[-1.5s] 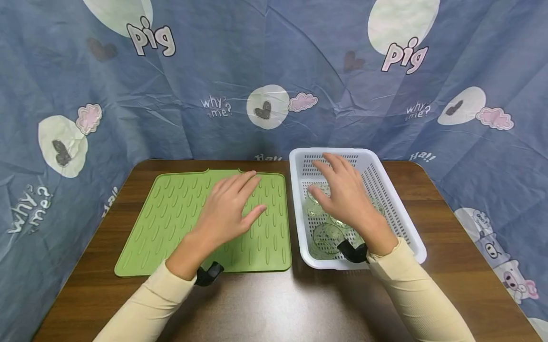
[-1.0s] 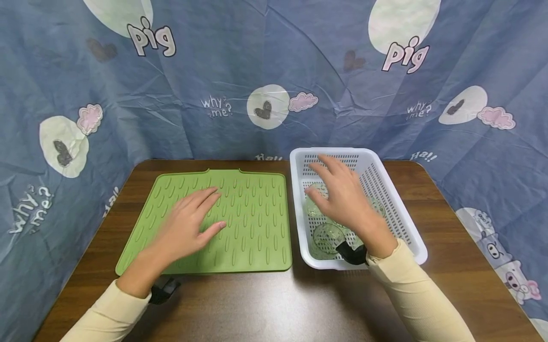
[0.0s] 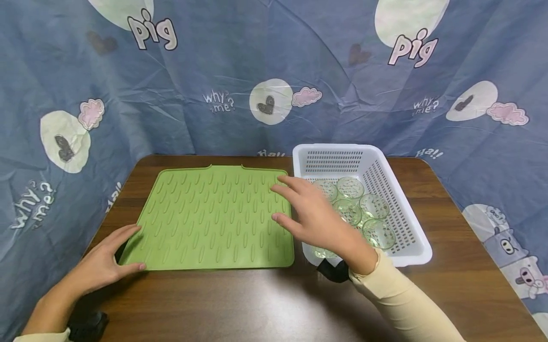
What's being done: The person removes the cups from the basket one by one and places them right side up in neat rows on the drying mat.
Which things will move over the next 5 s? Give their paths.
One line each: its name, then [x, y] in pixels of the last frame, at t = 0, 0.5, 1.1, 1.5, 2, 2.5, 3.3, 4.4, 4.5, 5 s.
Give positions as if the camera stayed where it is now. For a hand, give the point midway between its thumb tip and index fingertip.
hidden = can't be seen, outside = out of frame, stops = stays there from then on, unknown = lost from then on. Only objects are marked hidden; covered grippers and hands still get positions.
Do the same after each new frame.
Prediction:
left hand: [137, 243] [137, 248] [140, 251] stops
right hand: [263, 201] [243, 222] [237, 230] [242, 230] [249, 228] [280, 213] [338, 178] [342, 183] stops

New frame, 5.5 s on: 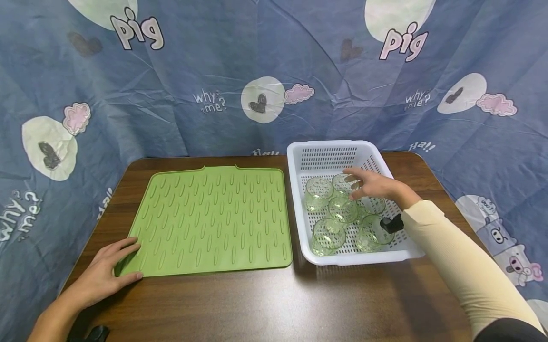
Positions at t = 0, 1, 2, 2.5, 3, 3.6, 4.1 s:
clear green glass cup: [343, 186] [345, 184] [343, 163] [327, 153] [314, 141] [282, 144] [261, 155]
right hand: [336, 183] [338, 179] [336, 158] [322, 147] [309, 132] [274, 135] [254, 148]

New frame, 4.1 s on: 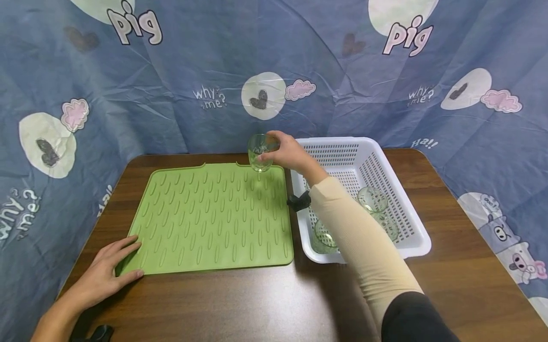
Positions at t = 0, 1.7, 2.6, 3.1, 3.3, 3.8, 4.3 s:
clear green glass cup: [262, 153] [257, 173] stops
right hand: [255, 145] [251, 167] [251, 167] [251, 162] [257, 149] [284, 142] [299, 156]

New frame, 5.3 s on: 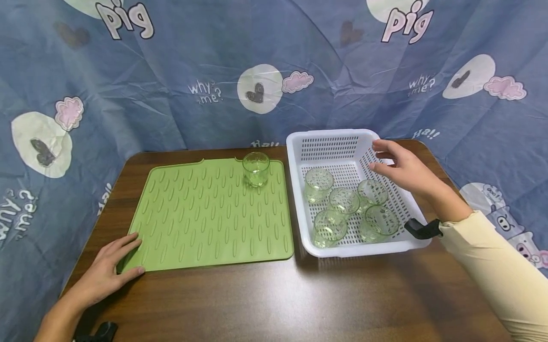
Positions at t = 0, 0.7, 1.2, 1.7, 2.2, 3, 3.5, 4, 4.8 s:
clear green glass cup: [371, 195] [371, 195] [371, 195] [371, 195] [371, 195] [365, 193] [364, 191] [368, 179] [370, 153]
right hand: [362, 153] [367, 162] [358, 175] [351, 188] [350, 192] [350, 191] [349, 188] [355, 175] [361, 144]

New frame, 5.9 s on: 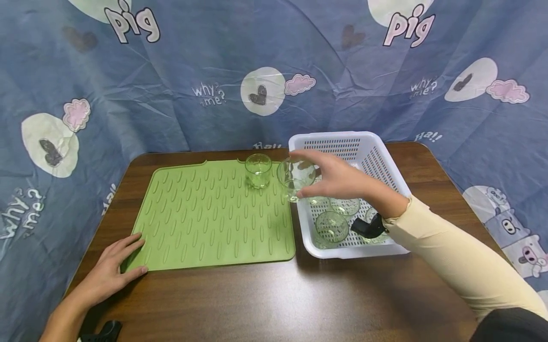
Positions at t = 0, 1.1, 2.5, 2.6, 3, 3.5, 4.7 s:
clear green glass cup: [296, 178] [238, 195] [253, 200] [252, 204] [255, 210] stops
right hand: [284, 174] [228, 189] [243, 195] [243, 199] [245, 202] stops

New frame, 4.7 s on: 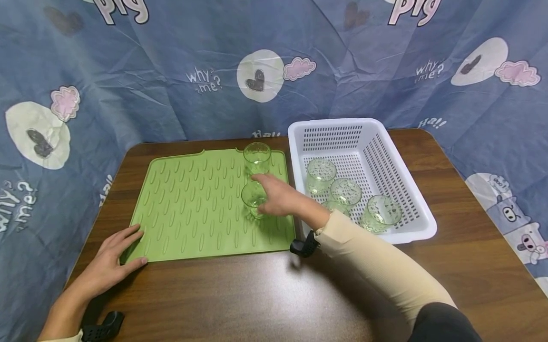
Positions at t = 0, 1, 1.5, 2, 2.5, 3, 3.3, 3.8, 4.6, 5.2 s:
right hand: [247, 193] [249, 193] [246, 188] [289, 159] [329, 149] [321, 154] [317, 157] [313, 167] [310, 174] [312, 168]

